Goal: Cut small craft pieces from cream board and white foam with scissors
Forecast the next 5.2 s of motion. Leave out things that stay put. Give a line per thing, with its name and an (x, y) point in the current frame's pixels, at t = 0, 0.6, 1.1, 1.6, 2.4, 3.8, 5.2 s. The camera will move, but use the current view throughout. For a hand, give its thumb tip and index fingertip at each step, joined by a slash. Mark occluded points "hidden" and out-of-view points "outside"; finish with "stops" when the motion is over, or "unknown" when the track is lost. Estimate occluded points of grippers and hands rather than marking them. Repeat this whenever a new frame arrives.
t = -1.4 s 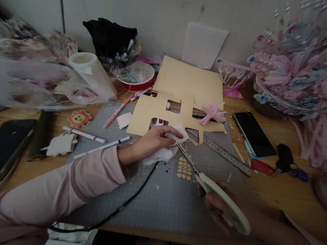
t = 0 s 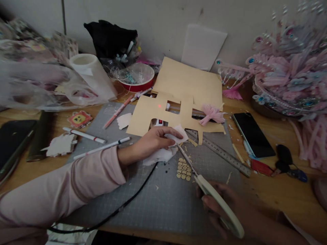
large cream-handled scissors: (198, 177) (205, 177) (201, 175) (202, 176) (203, 178) (200, 172) (206, 173)
right hand: (199, 196)/(194, 196) (215, 196)/(205, 195) (205, 189)/(202, 194) unknown

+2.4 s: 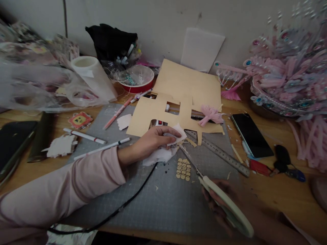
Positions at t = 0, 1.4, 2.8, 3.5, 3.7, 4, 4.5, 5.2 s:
large cream-handled scissors: (202, 178) (200, 172) (205, 173) (202, 171) (201, 171) (199, 170) (200, 171) (204, 177)
right hand: (206, 192)/(207, 198) (203, 184)/(200, 194) (212, 186)/(206, 187) (209, 187)/(197, 193) (208, 186)/(197, 192) (207, 187)/(203, 190) (208, 188)/(203, 189) (211, 195)/(207, 188)

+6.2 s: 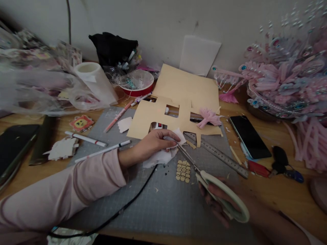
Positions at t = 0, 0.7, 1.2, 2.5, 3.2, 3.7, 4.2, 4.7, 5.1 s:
right hand: (205, 186)/(202, 192) (205, 187)/(202, 191) (206, 190)/(203, 193) (208, 184)/(204, 195) (205, 187)/(203, 192) (206, 187)/(203, 191) (206, 188)/(204, 193) (209, 186)/(207, 190) (212, 188)/(203, 194)

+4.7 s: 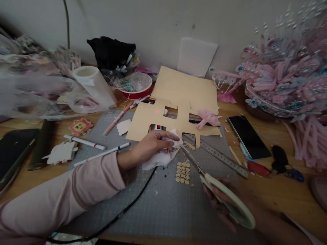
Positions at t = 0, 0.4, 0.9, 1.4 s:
right hand: (208, 188)/(207, 191) (211, 189)/(203, 195) (207, 189)/(197, 194) (206, 191)/(200, 196)

